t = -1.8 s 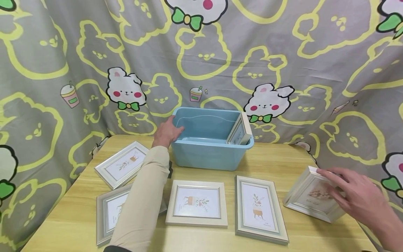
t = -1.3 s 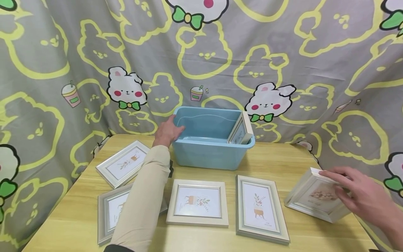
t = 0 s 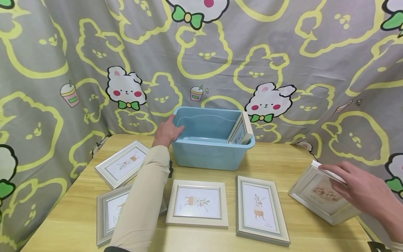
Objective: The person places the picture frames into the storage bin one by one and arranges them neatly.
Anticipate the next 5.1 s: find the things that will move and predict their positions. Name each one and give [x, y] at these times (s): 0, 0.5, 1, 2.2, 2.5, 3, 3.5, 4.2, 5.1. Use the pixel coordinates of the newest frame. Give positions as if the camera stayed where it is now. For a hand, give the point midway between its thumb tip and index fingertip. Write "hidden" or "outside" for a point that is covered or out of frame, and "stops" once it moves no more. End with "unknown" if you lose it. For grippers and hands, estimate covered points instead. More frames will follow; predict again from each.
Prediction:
white picture frame with pink flower print: [324, 193] [328, 192] [332, 191] [333, 191] [330, 189] [327, 180] [315, 167] [302, 145] [293, 128]
right hand: [328, 177] [332, 172] [334, 170] [340, 165] [338, 163] [334, 153] [323, 138] [312, 113] [308, 93]

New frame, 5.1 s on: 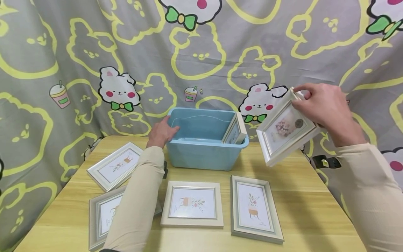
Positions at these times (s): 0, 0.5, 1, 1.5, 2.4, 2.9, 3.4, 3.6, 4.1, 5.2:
white picture frame with pink flower print: [285, 127] [280, 121] [273, 115] [267, 111] [254, 111] [250, 113] [246, 116] [244, 117] [239, 119] [232, 126]
right hand: [299, 94] [296, 88] [294, 82] [287, 79] [275, 82] [267, 86] [259, 90] [256, 92] [250, 98] [242, 107]

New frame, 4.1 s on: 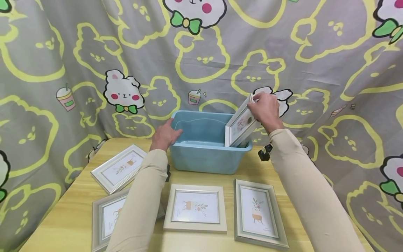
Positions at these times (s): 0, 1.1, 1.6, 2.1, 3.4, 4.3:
white picture frame with pink flower print: [242, 122] [236, 129] [235, 131] [233, 133] [231, 135] [230, 134]
right hand: [254, 101] [245, 109] [243, 112] [241, 116] [238, 120] [233, 120]

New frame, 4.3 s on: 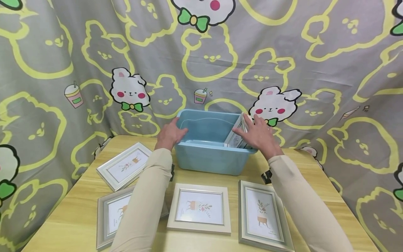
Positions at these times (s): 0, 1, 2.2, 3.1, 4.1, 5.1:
right hand: [240, 120] [248, 141] [254, 156] [256, 177] [252, 188] [258, 187]

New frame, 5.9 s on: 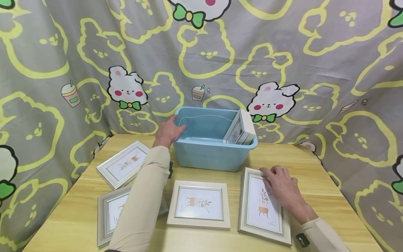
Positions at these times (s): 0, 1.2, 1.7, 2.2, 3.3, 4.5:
gray-green picture frame with potted plant print: [264, 204] [269, 192] [270, 187] [270, 184] [270, 186] [272, 187]
right hand: [263, 176] [277, 166] [280, 162] [281, 162] [280, 172] [281, 174]

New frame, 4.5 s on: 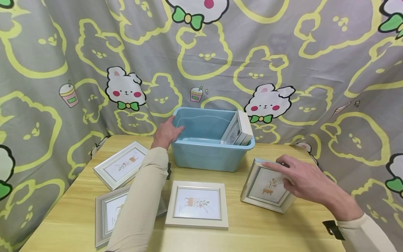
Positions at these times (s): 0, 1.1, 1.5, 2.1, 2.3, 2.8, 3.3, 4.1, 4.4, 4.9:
gray-green picture frame with potted plant print: [269, 185] [275, 181] [279, 178] [285, 173] [287, 171] [294, 170] [297, 171] stops
right hand: [277, 173] [283, 169] [288, 165] [294, 158] [297, 156] [304, 154] [306, 154] [305, 152] [303, 151] [305, 146]

